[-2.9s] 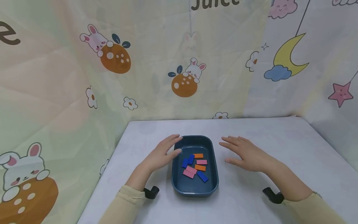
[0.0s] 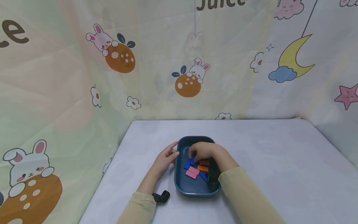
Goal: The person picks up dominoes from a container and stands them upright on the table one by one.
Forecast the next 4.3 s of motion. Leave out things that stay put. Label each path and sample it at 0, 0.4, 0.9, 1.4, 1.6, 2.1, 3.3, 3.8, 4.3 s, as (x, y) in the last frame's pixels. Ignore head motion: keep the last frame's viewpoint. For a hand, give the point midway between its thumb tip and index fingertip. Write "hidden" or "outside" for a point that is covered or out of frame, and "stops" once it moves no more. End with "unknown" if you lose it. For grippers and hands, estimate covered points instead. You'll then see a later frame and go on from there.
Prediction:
blue domino: (193, 160) (193, 159) (190, 145) (206, 132) (214, 134) (235, 143) (242, 156) stops
right hand: (193, 161) (193, 160) (192, 147) (207, 136) (213, 136) (234, 147) (242, 159) (241, 157) (240, 150)

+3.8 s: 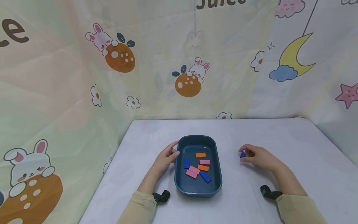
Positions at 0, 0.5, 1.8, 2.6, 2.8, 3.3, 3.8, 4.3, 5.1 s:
blue domino: (187, 164) (187, 164) (187, 164) (187, 164) (187, 164) (187, 164) (187, 164) (186, 161) (186, 150)
right hand: (242, 157) (241, 149) (202, 144) (186, 157) (185, 159) (187, 164) (189, 165) (189, 162) (189, 152)

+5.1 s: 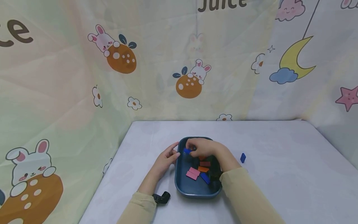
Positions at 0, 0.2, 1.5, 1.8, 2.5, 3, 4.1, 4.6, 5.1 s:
blue domino: (187, 151) (189, 148) (223, 138) (237, 140) (254, 148) (254, 153) (254, 158) stops
right hand: (190, 153) (192, 151) (224, 142) (238, 143) (256, 150) (256, 155) (255, 159) (255, 159) (256, 156)

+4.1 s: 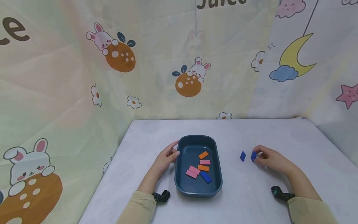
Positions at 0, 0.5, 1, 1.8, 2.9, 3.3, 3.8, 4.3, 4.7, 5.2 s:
right hand: (255, 158) (255, 158) (256, 155) (243, 140) (206, 144) (198, 147) (193, 150) (189, 159) (190, 168) (190, 164)

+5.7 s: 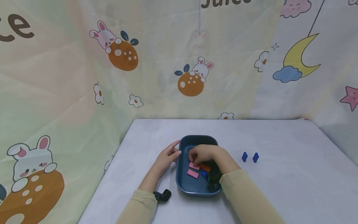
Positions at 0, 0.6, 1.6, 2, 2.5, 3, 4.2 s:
pink domino: (194, 166) (192, 164) (190, 150) (198, 144) (220, 141) (244, 143) (266, 156)
right hand: (194, 166) (194, 165) (192, 153) (200, 146) (222, 142) (245, 144) (268, 156)

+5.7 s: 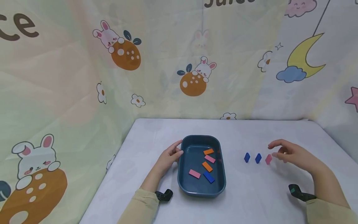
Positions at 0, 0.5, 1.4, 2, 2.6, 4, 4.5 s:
pink domino: (195, 174) (195, 174) (195, 174) (195, 174) (195, 173) (190, 165) (190, 160)
right hand: (272, 151) (251, 141) (207, 146) (191, 155) (194, 169) (195, 168) (194, 163)

